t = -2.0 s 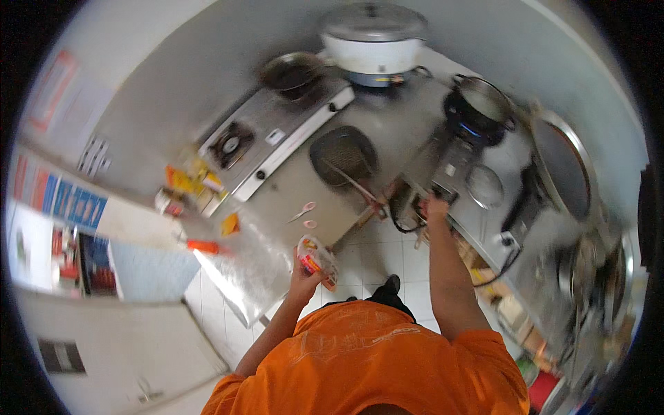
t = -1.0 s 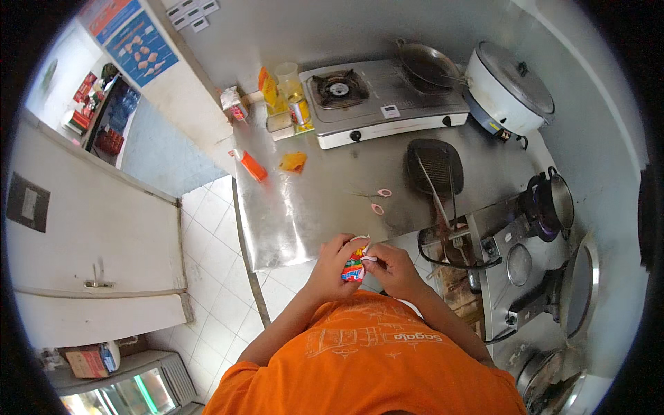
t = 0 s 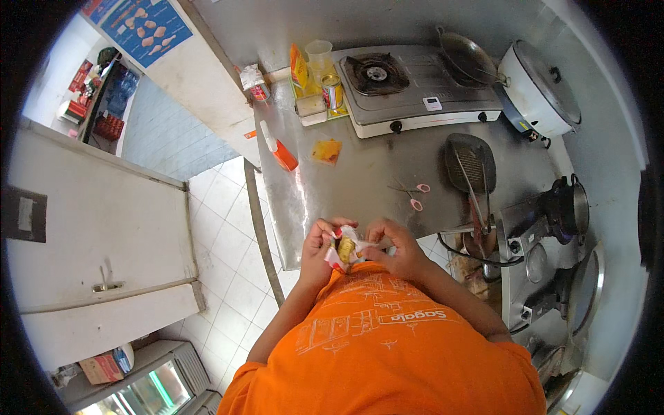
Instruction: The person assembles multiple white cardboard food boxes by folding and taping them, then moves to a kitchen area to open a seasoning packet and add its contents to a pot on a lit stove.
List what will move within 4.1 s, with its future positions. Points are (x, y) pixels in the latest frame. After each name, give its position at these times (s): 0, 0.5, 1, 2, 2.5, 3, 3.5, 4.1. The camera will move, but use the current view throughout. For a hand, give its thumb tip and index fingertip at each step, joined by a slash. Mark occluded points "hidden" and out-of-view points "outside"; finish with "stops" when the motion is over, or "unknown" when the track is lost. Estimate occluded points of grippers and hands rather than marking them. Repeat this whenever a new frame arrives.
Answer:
instant noodle packet: (347, 250) (370, 248) (373, 247) (376, 254) (368, 257) (356, 260) (372, 239) (365, 252)
dark sauce and oil sachet: hidden hidden hidden hidden (375, 243) (377, 209) (376, 212) (375, 215)
left hand: (332, 229)/(334, 233) (355, 229)/(358, 234) (356, 229)/(362, 233) (366, 261)/(367, 223) (349, 261)/(355, 237) (334, 239)/(347, 227) (357, 230)/(364, 214) (361, 259)/(367, 226)
right hand: (363, 256)/(366, 245) (374, 242)/(381, 229) (382, 251)/(376, 235) (373, 259)/(371, 254) (391, 233)/(390, 232) (362, 274)/(358, 262) (358, 258)/(356, 249) (384, 197)/(390, 186)

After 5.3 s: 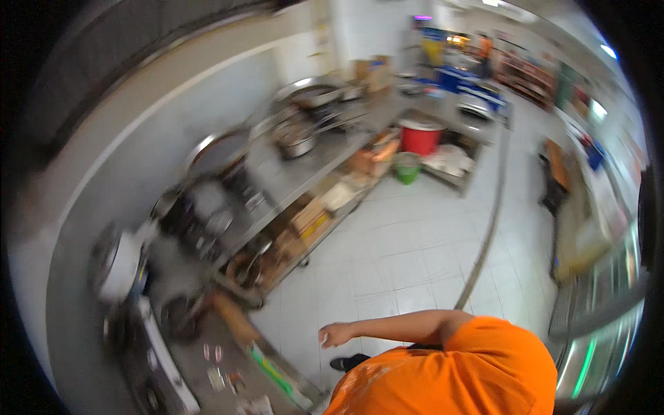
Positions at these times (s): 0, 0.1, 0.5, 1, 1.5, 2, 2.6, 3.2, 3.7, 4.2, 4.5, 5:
left hand: (244, 390)/(235, 398) (249, 408)/outside outside outside outside unknown
right hand: (324, 350)/(323, 343) (339, 354)/(339, 349) (396, 375)/(397, 372) outside outside unknown

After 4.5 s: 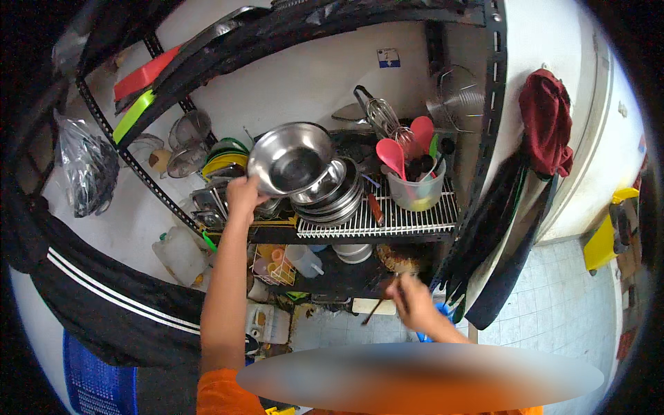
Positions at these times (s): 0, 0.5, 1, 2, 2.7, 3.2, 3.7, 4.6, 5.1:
stainless steel bowl: (292, 159) (271, 159) (309, 148) (571, 219) (535, 146) (466, 119) (393, 113) (375, 126) (377, 127)
metal fork: (382, 299) outside (526, 402) (598, 211) (545, 132) (468, 116) (391, 112) (371, 130) (373, 124)
left hand: (262, 176)/(266, 182) (251, 180)/(251, 179) (278, 170)/(274, 170) (556, 240)/(556, 240) (526, 160)/(526, 163) (468, 136)/(467, 137) (399, 124)/(399, 128) (384, 134)/(385, 137) (365, 134)/(362, 139)
right hand: (394, 292)/(399, 288) (436, 385)/(439, 384) (542, 382)/(542, 384) (594, 228)/(593, 225) (549, 152)/(547, 147) (503, 109)/(498, 107) (491, 122)/(491, 122) (393, 92)/(393, 93) (371, 112)/(367, 114)

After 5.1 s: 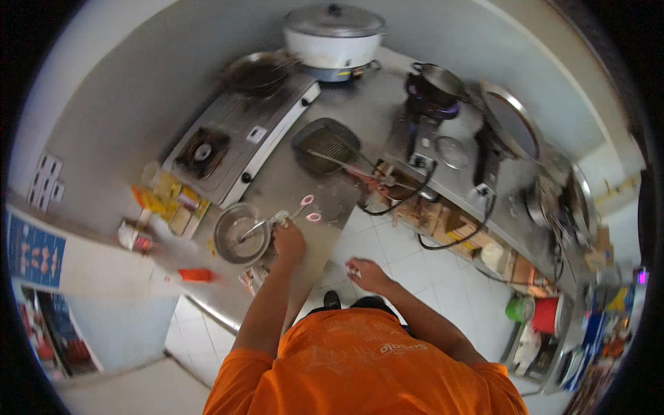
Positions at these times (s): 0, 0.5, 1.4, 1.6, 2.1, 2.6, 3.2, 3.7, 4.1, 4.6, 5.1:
silver seasoning sachet: (279, 218) (292, 222) (284, 212) (286, 216) (300, 218) (295, 223) (255, 231) (245, 240) (247, 242) (243, 241) hidden
pink-handled scissors: (306, 210) (303, 211) (321, 212) (324, 217) (319, 218) (314, 220) (313, 202) stops
left hand: (297, 233)/(285, 221) (293, 235)/(282, 228) (294, 219)/(287, 218) (297, 222)/(295, 223) (313, 226)/(314, 225) (306, 232)/(306, 234) (262, 239)/(262, 237) (245, 255)/(246, 253) (246, 251)/(247, 250) (245, 253)/(245, 253) (245, 256)/(242, 257)
right hand: (350, 276)/(350, 267) (308, 215)/(301, 206) (328, 222)/(323, 217) (329, 226)/(325, 221) (323, 228)/(323, 226) (316, 228)/(316, 226) (321, 211)/(323, 207) (266, 226)/(262, 223) (257, 243)/(257, 240) (256, 241)/(254, 239) (251, 253)/(251, 248)

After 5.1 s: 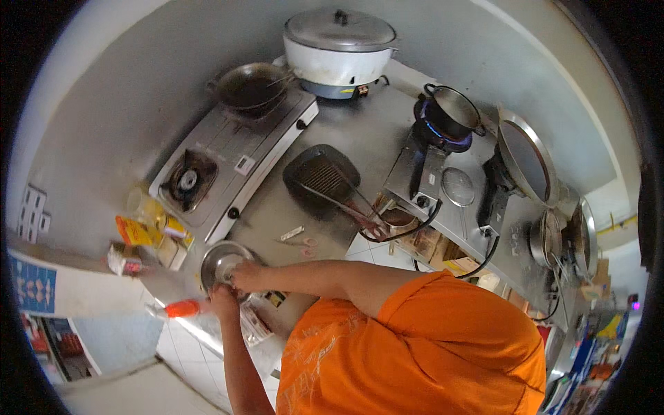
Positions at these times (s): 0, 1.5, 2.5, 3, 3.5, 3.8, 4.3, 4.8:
dark sauce and oil sachet: (275, 298) (275, 298) (283, 294) (279, 289) (287, 276) (288, 276) (290, 280) (278, 290)
pink-handled scissors: (302, 246) (302, 246) (306, 250) (299, 247) (308, 272) (310, 272) (307, 274) (311, 256)
left hand: (232, 290)/(229, 291) (233, 289)/(231, 286) (282, 295)/(277, 301) (279, 289)/(275, 289) (283, 276)/(277, 272) (285, 275)/(280, 272) (279, 276)/(280, 275) (266, 287)/(269, 285)
right hand: (237, 288)/(238, 282) (239, 292)/(240, 284) (313, 248)/(312, 240) (304, 249)/(299, 236) (315, 281)/(311, 274) (316, 280)/(315, 276) (313, 283)/(314, 279) (311, 257)/(314, 252)

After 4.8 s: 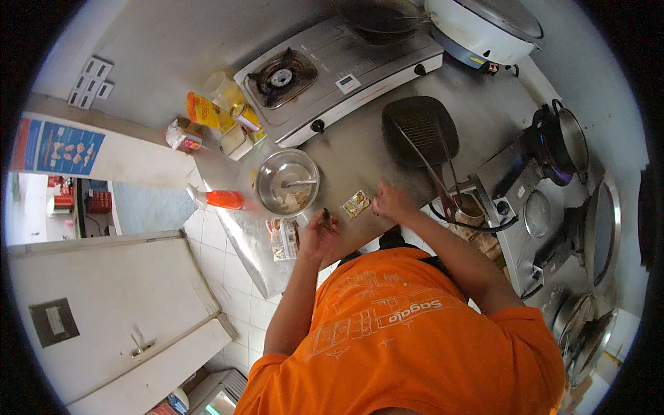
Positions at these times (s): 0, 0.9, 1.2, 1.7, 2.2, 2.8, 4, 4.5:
instant noodle packet: (283, 238) (283, 238) (283, 238) (283, 238) (283, 238) (283, 238) (291, 239) (342, 201)
dark sauce and oil sachet: (329, 219) (295, 191) (306, 193) (315, 187) (314, 184) (306, 186) hidden hidden
pink-handled scissors: (377, 201) (388, 173) stops
left hand: (318, 211)/(322, 210) (291, 191)/(277, 174) (267, 240)/(250, 239) (303, 331)/(300, 332) (316, 333)/(316, 334) (324, 339)/(323, 339) (296, 241)/(279, 231) (348, 209)/(335, 180)
right hand: (376, 201)/(380, 197) (295, 189)/(295, 184) (300, 188)/(303, 185) (314, 184)/(316, 183) (316, 184)/(315, 188) (302, 179)/(312, 182) (375, 209)/(373, 200) (350, 229)/(351, 209)

